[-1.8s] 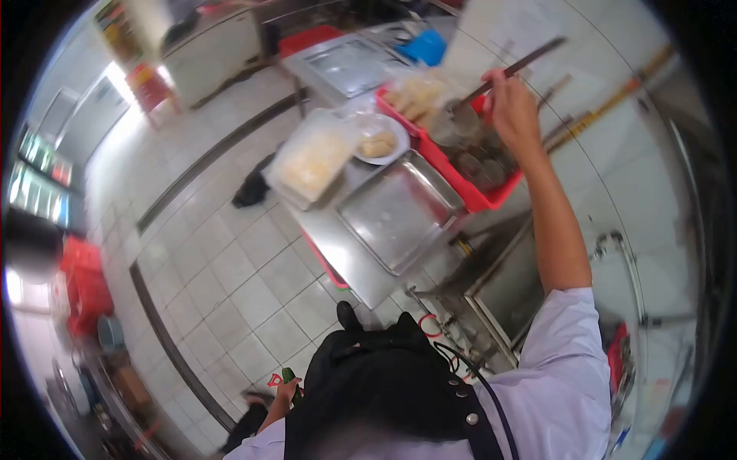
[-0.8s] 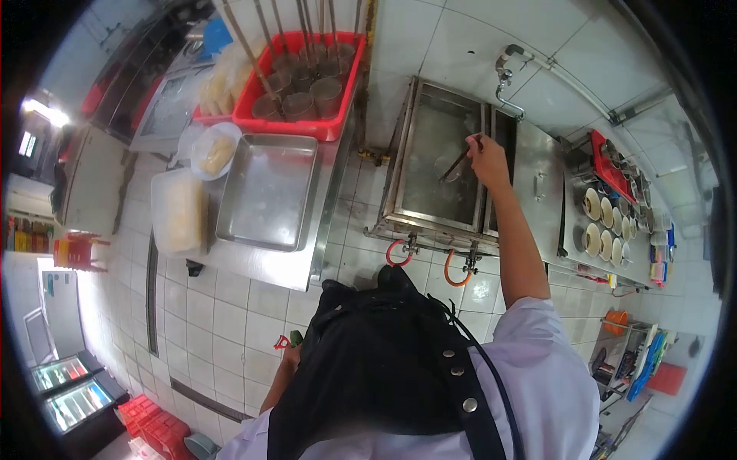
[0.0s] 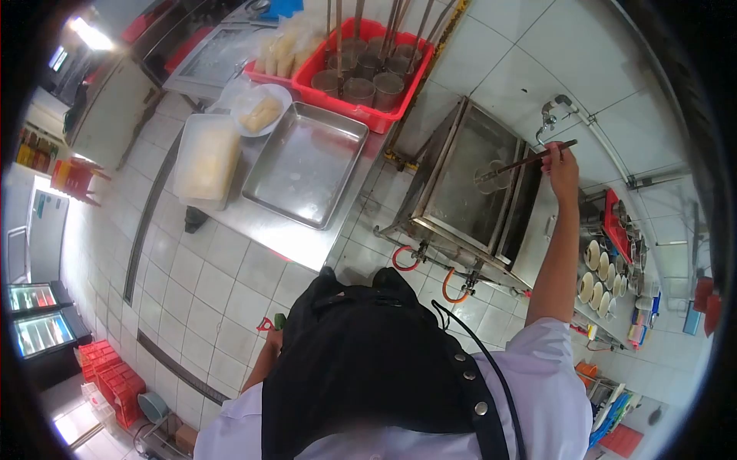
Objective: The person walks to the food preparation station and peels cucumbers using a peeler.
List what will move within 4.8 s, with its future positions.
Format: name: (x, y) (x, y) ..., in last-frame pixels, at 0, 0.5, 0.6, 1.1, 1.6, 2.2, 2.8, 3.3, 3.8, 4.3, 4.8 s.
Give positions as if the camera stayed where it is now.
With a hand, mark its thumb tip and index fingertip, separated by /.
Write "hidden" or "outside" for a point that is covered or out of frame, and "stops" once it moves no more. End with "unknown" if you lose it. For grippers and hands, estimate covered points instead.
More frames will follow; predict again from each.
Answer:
long-handled mesh noodle strainer: (495, 174) (507, 146) (510, 148) (499, 161) (385, 85) (382, 83) hidden hidden hidden hidden hidden
cucumber: (280, 324) (263, 310) (258, 309) (265, 306) (265, 313) (269, 320) hidden hidden hidden hidden hidden
red vegetable peeler: (266, 325) (248, 303) (242, 299) (250, 302) (249, 300) (254, 319) hidden hidden hidden hidden hidden
left hand: (291, 329)/(287, 331) (274, 310)/(269, 311) (270, 305)/(266, 307) (271, 312)/(265, 312) (274, 306)/(270, 308) (279, 324)/(274, 324) (355, 271)/(347, 264) (454, 322)/(450, 312) (495, 328)/(492, 319) (542, 370)/(541, 363) (553, 380)/(553, 374)
right hand: (551, 145)/(545, 146) (532, 134)/(531, 135) (530, 136)/(529, 135) (527, 138)/(530, 137) (433, 80)/(436, 80) (361, 40)/(372, 37) (411, 326)/(414, 322) (489, 401)/(489, 396) (492, 416)/(487, 415) (440, 409)/(438, 405) (539, 437)/(535, 436)

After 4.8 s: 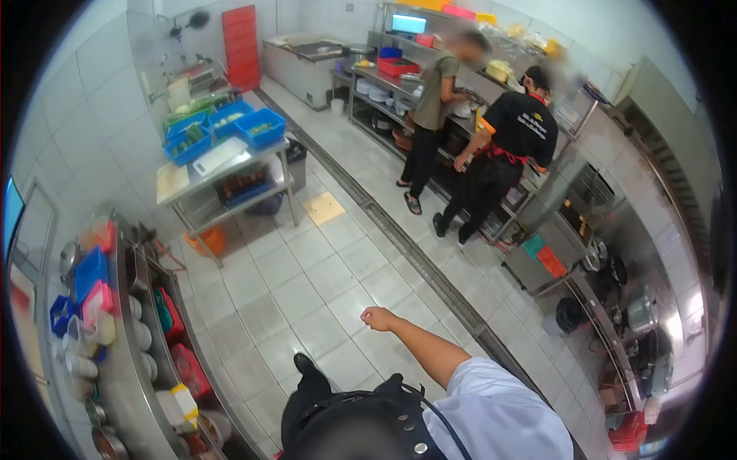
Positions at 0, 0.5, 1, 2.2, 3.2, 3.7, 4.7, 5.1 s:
cucumber: hidden (229, 359) (190, 226) (231, 132) (244, 113) (246, 108) (244, 118) (245, 115)
red vegetable peeler: hidden (214, 359) (181, 215) (228, 126) (256, 101) (250, 94) stops
left hand: (296, 421)/(292, 426) (236, 361)/(232, 367) (195, 216)/(195, 220) (235, 130)/(240, 129) (238, 106)/(244, 110) (241, 101)/(247, 104) (235, 109)/(246, 113) (234, 106)/(246, 110)
right hand: (362, 320)/(365, 321) (374, 339)/(376, 339) (364, 280)/(369, 281) (238, 137)/(235, 142) (259, 101)/(259, 104) (255, 95)/(252, 92) (258, 102)/(255, 102) (253, 100)/(250, 98)

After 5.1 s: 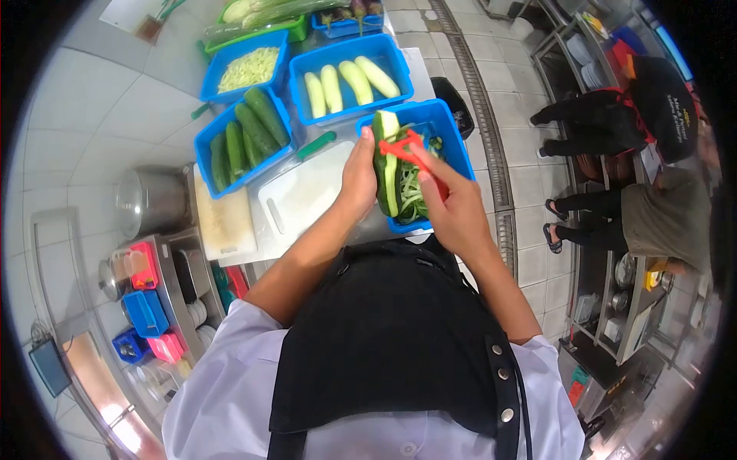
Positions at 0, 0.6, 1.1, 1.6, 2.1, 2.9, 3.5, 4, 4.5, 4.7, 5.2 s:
cucumber: (387, 164) (374, 154) (398, 176) (374, 148) (368, 144) (360, 131) (387, 148) (369, 131) (362, 141) (357, 137) (399, 167)
red vegetable peeler: (411, 154) (427, 190) (418, 156) (422, 212) (425, 217) (416, 223) (408, 159) (409, 179) (408, 182) (407, 206) (428, 134)
left hand: (357, 126)/(390, 128) (347, 110)/(386, 117) (379, 129)/(409, 134) (349, 106)/(382, 110) (337, 108)/(371, 108) (327, 100)/(363, 95) (363, 105)/(401, 112) (338, 93)/(372, 102) (324, 109)/(357, 114) (319, 107)/(357, 106) (383, 117)/(411, 130)
right hand: (423, 176)/(415, 150) (442, 206)/(433, 184) (432, 178)/(424, 152) (435, 223)/(428, 201) (435, 231)/(429, 208) (427, 234)/(418, 214) (418, 180)/(412, 155) (419, 207)/(411, 180) (419, 211)/(411, 182) (420, 221)/(411, 195) (439, 166)/(432, 134)

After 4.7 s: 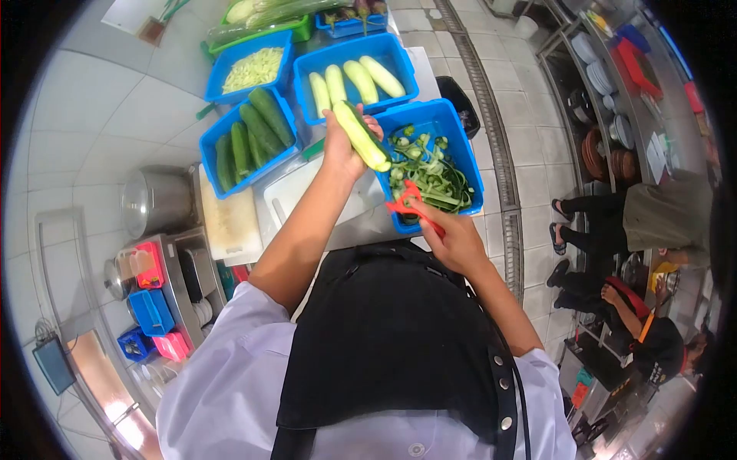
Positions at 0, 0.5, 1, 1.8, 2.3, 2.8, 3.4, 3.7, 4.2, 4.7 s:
cucumber: (362, 137) (404, 167) (377, 136) (398, 147) (395, 151) (383, 145) (390, 150) (413, 170) (390, 148) (374, 165)
red vegetable peeler: (412, 207) (432, 134) (404, 191) (418, 130) (435, 128) (420, 197) (420, 213) (438, 147) (426, 207) (437, 198)
left hand: (324, 107)/(361, 106) (387, 117)/(416, 131) (354, 99)/(386, 106) (378, 99)/(404, 112) (382, 105)/(405, 116) (361, 100)/(393, 108) (373, 104)/(401, 114) (398, 116)/(426, 126) (365, 104)/(396, 110) (349, 119)/(379, 128)
right hand: (425, 221)/(416, 196) (444, 167)/(437, 134) (418, 214)/(409, 186) (429, 161)/(425, 131) (438, 164)/(436, 132) (433, 218)/(424, 190) (437, 229)/(426, 204) (446, 180)/(443, 147) (438, 223)/(433, 199) (450, 217)/(446, 201)

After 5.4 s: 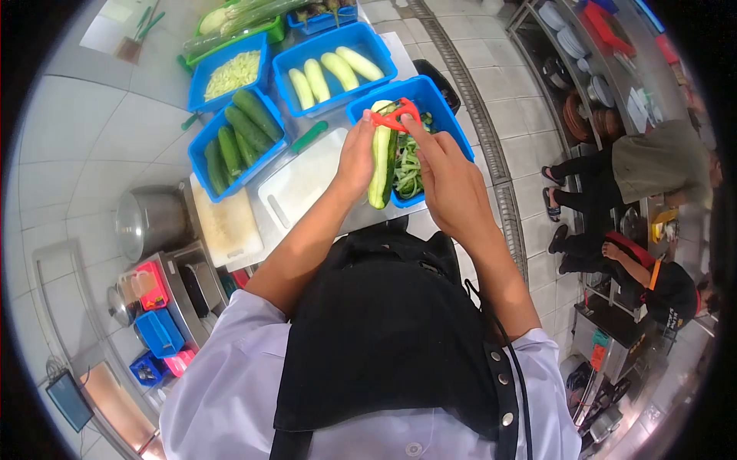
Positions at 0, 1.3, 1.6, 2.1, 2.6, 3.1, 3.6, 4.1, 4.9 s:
cucumber: (383, 156) (366, 123) (380, 137) (347, 122) (342, 128) (348, 122) (359, 135) (357, 134) (381, 159)
red vegetable peeler: (400, 121) (430, 179) (390, 125) (397, 149) (406, 150) (414, 172) (400, 162) (422, 159) (442, 145)
left hand: (363, 111)/(393, 117) (330, 97)/(356, 90) (344, 99)/(373, 96) (307, 97)/(334, 91) (300, 103)/(332, 97) (307, 96)/(333, 96) (318, 109)/(343, 108) (351, 95)/(358, 104) (407, 150)/(397, 129)
right hand: (422, 158)/(409, 122) (453, 193)/(436, 169) (415, 154)/(399, 127) (420, 181)/(403, 152) (427, 178)/(414, 150) (433, 196)/(416, 172) (420, 192)/(406, 167) (437, 178)/(433, 163) (452, 164)/(446, 149)

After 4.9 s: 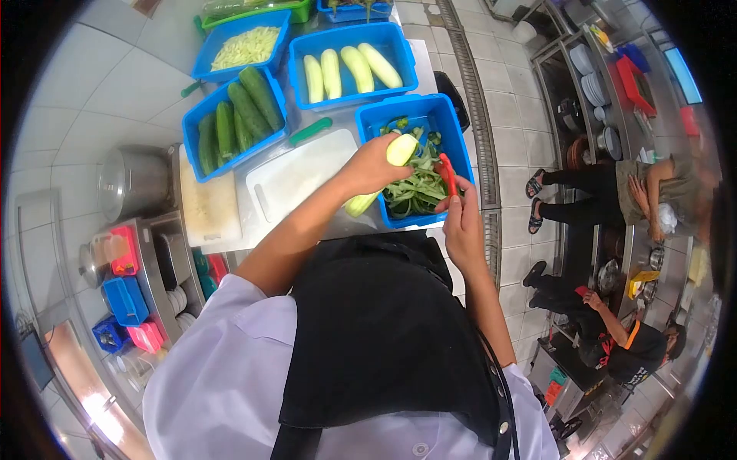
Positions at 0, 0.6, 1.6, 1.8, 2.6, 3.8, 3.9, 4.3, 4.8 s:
cucumber: (381, 175) (383, 158) (406, 165) (403, 160) (393, 141) (384, 131) (399, 141) (402, 151) (365, 109)
red vegetable peeler: (448, 175) (425, 185) (441, 122) (433, 127) (421, 182) (433, 160) (437, 134) (433, 122) (409, 205)
left hand: (411, 172)/(405, 147) (392, 110)/(395, 127) (399, 108)/(424, 126) (396, 110)/(422, 125) (370, 94)/(399, 100) (361, 73)/(394, 88) (379, 82)/(411, 98) (394, 87)/(429, 108) (327, 63)/(363, 72)
right hand: (454, 197)/(451, 179) (443, 206)/(439, 184) (454, 160)/(451, 129) (446, 164)/(443, 131) (438, 201)/(435, 172) (448, 190)/(443, 163) (452, 164)/(448, 136) (446, 151)/(441, 123) (423, 222)/(417, 199)

